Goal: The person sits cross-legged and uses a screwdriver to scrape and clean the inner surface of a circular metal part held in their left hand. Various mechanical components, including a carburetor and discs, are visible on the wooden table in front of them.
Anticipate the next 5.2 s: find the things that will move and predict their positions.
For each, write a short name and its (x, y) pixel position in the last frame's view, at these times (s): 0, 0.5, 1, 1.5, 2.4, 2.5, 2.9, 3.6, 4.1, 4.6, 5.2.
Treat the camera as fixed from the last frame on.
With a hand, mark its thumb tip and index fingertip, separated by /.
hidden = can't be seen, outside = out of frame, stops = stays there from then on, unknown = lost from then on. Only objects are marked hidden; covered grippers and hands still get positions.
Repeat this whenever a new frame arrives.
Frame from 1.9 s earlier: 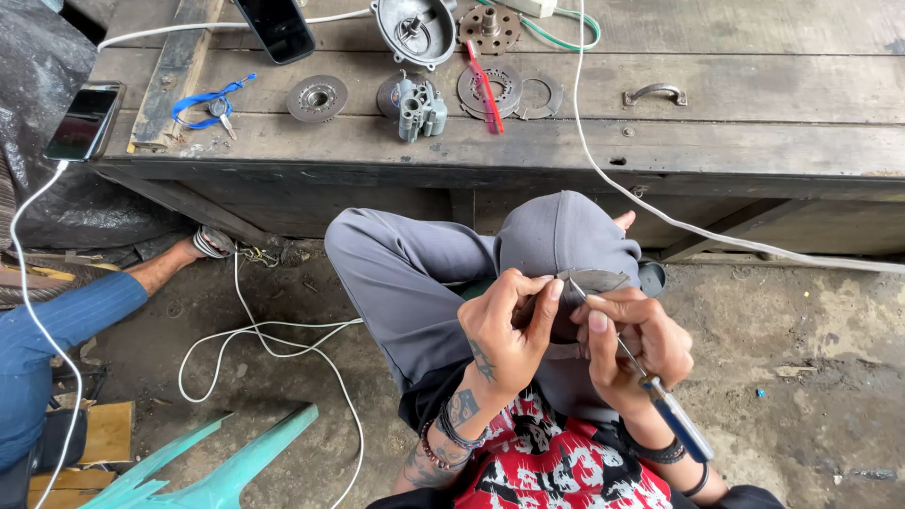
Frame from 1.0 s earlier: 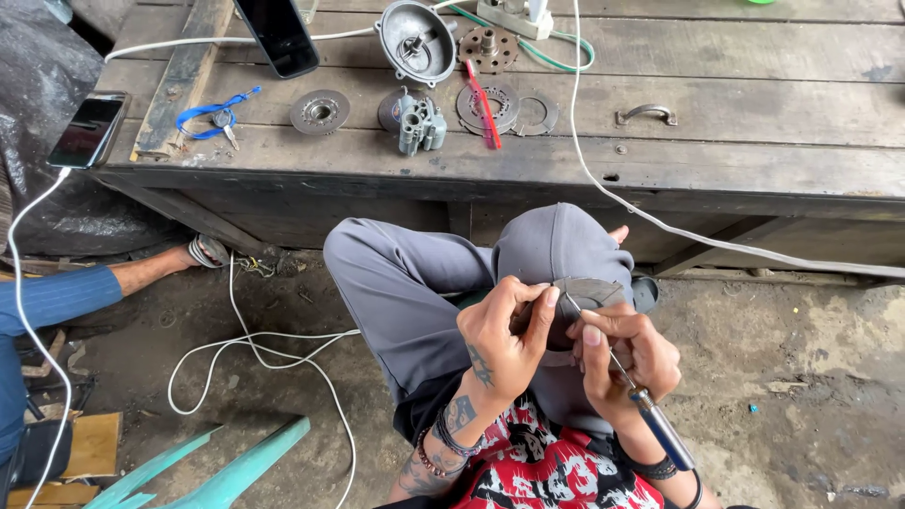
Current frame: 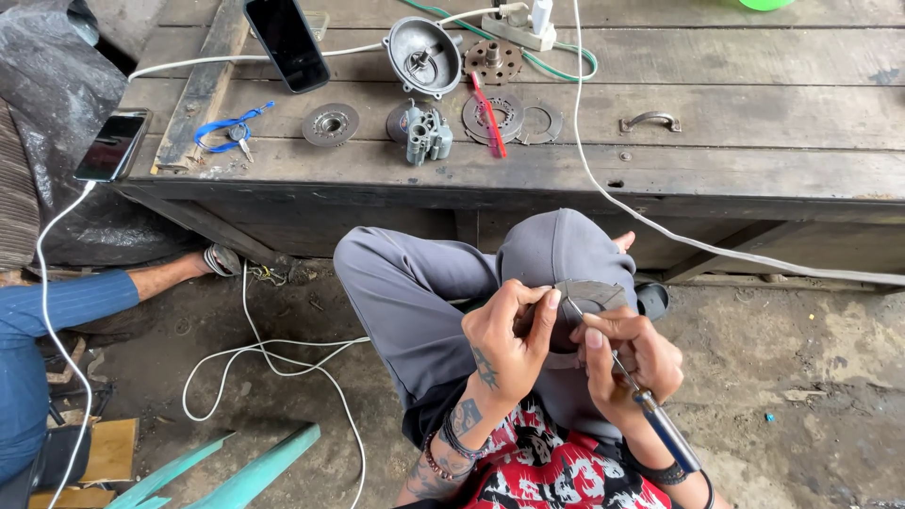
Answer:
grey ring-shaped clutch plate: (571, 321) (570, 323) (572, 322) (571, 321) (570, 322) (571, 321) (573, 325) (552, 329) (559, 303) (558, 319) (545, 319)
blue-handled screwdriver: (638, 392) (646, 388) (641, 390) (644, 391) (639, 390) (644, 393) (665, 408) (696, 377) (647, 355) (740, 352) (674, 342)
left hand: (553, 294)/(542, 303) (552, 295)/(544, 302) (555, 293)/(543, 302) (550, 293)/(542, 302) (551, 293)/(542, 302) (552, 293)/(541, 302) (553, 299)/(544, 306) (487, 302)/(513, 283) (557, 315)/(544, 255) (530, 297)/(560, 277) (530, 298)/(562, 278)
right hand: (599, 326)/(592, 328) (599, 320)/(595, 323) (600, 325)/(596, 328) (598, 324)/(595, 327) (597, 325)/(594, 326) (600, 325)/(594, 332) (617, 343)/(610, 339) (662, 334)/(654, 312) (636, 322)/(631, 290) (668, 330)/(619, 315) (602, 313)/(569, 301)

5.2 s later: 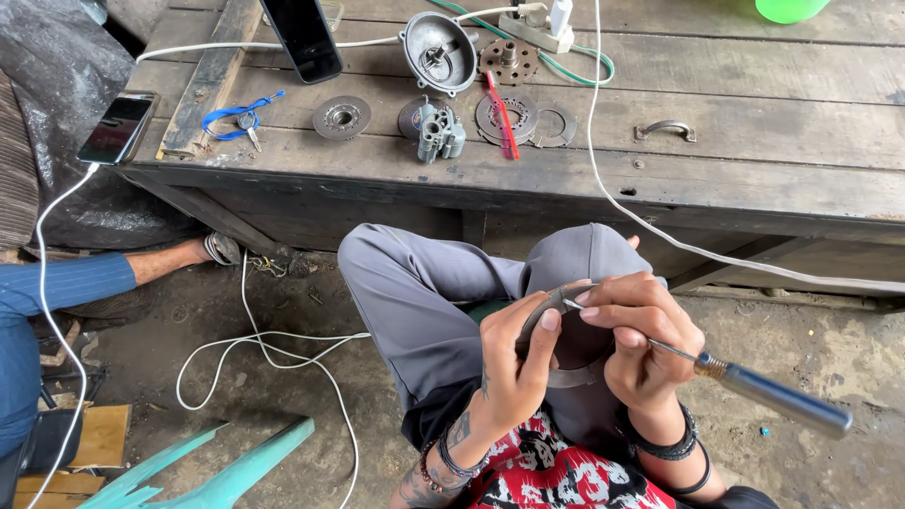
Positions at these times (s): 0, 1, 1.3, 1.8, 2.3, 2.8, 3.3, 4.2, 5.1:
blue-handled screwdriver: (707, 365) (701, 375) (712, 378) (708, 389) (715, 394) (714, 399) stops
left hand: (555, 311)/(586, 290) (562, 314)/(585, 295) (560, 313)/(589, 294) (565, 319)/(594, 296) (566, 320)/(594, 297) stops
right hand: (632, 331)/(593, 315) (632, 335)/(590, 316) (639, 343)/(598, 330) (639, 352)/(597, 330) (639, 355)/(599, 341) (640, 360)/(601, 340) (643, 363)/(599, 342) (641, 367)/(604, 350) (641, 365)/(605, 350)

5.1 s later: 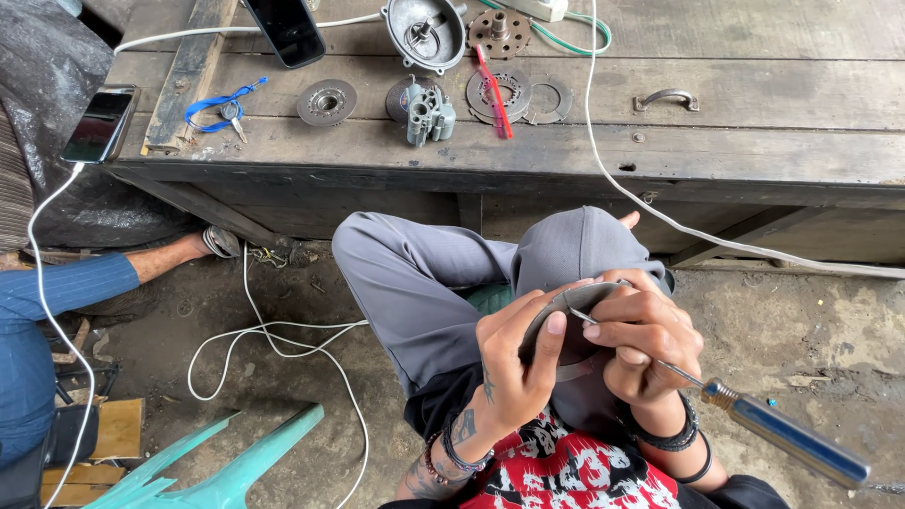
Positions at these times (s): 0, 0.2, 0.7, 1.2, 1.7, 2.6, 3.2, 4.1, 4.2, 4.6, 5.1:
blue-handled screwdriver: (714, 390) (707, 393) (722, 389) (711, 396) (726, 394) (732, 391) (731, 389) (759, 385) (730, 378) (714, 378) (720, 376)
left hand: (558, 314)/(588, 285) (560, 318)/(587, 288) (562, 319)/(589, 289) (562, 323)/(587, 291) (563, 322)/(591, 289) (564, 321)/(589, 290) (562, 322)/(591, 289) (543, 291)/(546, 264) (550, 293)/(552, 284) (550, 310)/(565, 290) (554, 314)/(578, 275)
right hand: (633, 351)/(597, 335) (634, 351)/(594, 327) (640, 352)/(602, 337) (643, 359)/(599, 330) (647, 358)/(603, 335) (648, 357)/(603, 340) (649, 357)/(604, 338) (690, 346)/(639, 329) (660, 343)/(615, 325) (648, 337)/(610, 312) (667, 328)/(626, 297)

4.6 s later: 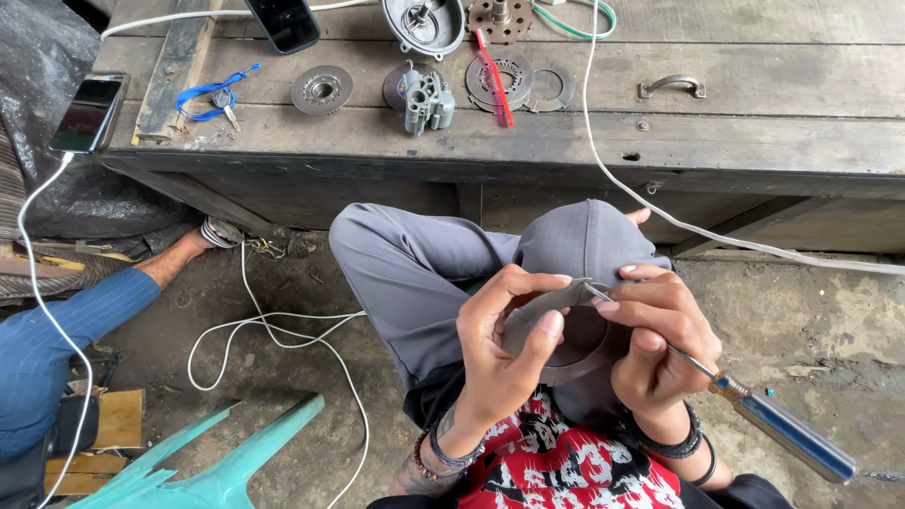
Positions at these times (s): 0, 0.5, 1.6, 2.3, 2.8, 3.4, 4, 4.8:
grey ring-shaped clutch plate: (566, 328) (575, 320) (593, 316) stops
blue-handled screwdriver: (721, 382) (728, 380) (755, 386) (760, 378) (760, 383) (751, 386) (760, 381) (767, 381)
left hand: (552, 310)/(567, 289) (556, 316)/(581, 274) (569, 313)/(594, 277) (570, 315)/(592, 276) (572, 319)/(595, 279) stops
right hand: (654, 339)/(614, 312) (673, 330)/(631, 296) (688, 344)/(637, 321) (688, 335)/(638, 317) (691, 334)/(639, 313) (687, 342)/(637, 317) (690, 336)/(635, 319) (698, 337)/(647, 315)

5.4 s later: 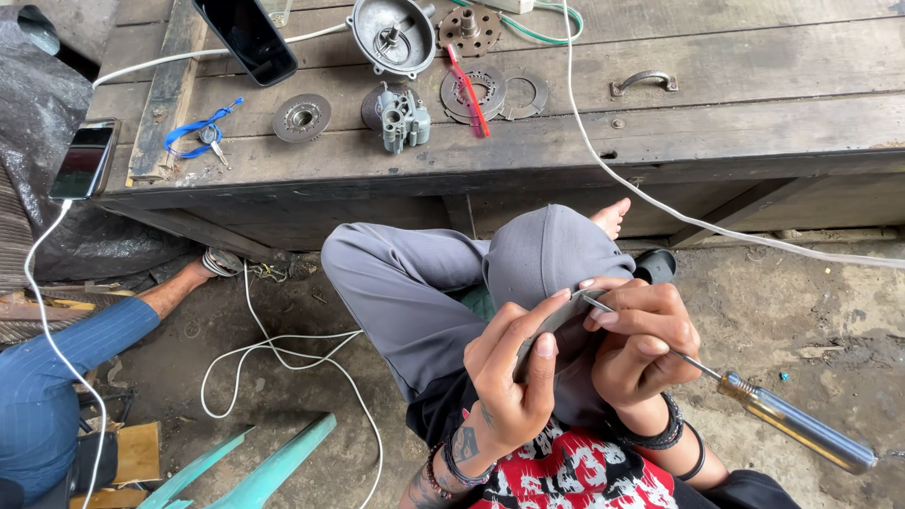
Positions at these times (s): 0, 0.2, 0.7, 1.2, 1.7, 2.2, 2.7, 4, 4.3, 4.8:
grey ring-shaped clutch plate: (566, 331) (566, 330) (564, 330) (564, 330) (562, 330) (558, 329) (563, 336) (543, 329) stops
blue-handled screwdriver: (728, 383) (735, 374) (733, 375) (733, 377) (737, 363) (736, 361) (733, 376) (693, 360) (685, 354) (702, 365)
left hand: (544, 334)/(562, 295) (542, 333)/(561, 294) (543, 333)/(562, 294) (544, 333)/(562, 294) (541, 333)/(559, 294) (538, 331)/(560, 292) (551, 340)/(569, 300) (508, 317)/(518, 317) (525, 315)/(526, 293) (528, 324)/(529, 301)
right hand: (659, 344)/(613, 320) (657, 344)/(608, 331) (659, 342)/(611, 324) (661, 338)/(612, 318) (655, 334)/(609, 328) (655, 330)/(607, 324) (677, 343)/(632, 317) (621, 332)/(580, 315) (605, 317)/(574, 304) (619, 334)/(585, 317)

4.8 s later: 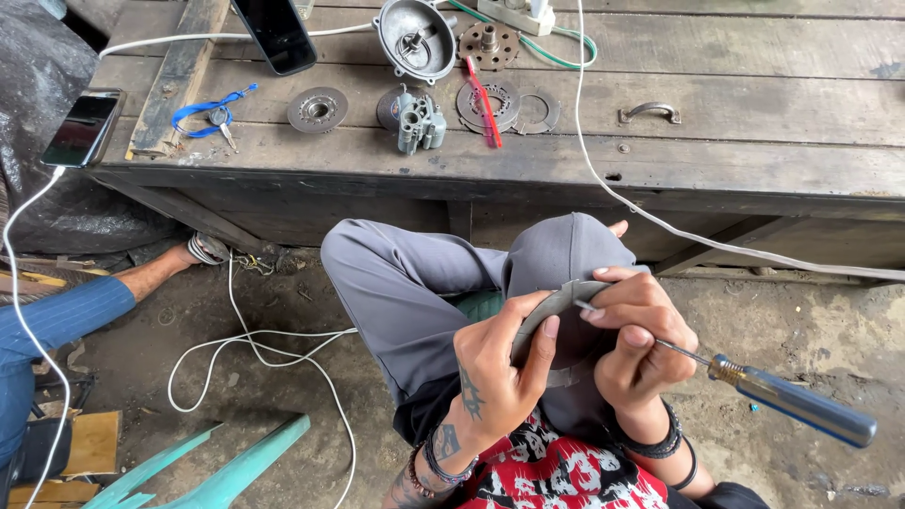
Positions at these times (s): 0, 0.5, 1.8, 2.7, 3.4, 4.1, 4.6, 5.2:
blue-handled screwdriver: (720, 368) (722, 369) (731, 376) (734, 376) (741, 379) (716, 391) (672, 398) (625, 392)
left hand: (551, 320)/(551, 299) (551, 323)/(554, 302) (558, 329)/(559, 305) (559, 334)/(561, 306) (562, 333)/(562, 306) (571, 341)/(572, 315) (553, 335)/(554, 315) (542, 333)/(543, 316)
right hand: (642, 333)/(604, 319) (647, 333)/(604, 324) (652, 340)/(607, 330) (656, 344)/(609, 329) (659, 345)/(612, 334) (657, 342)/(616, 321) (625, 355)/(599, 336) (587, 342)/(597, 339)

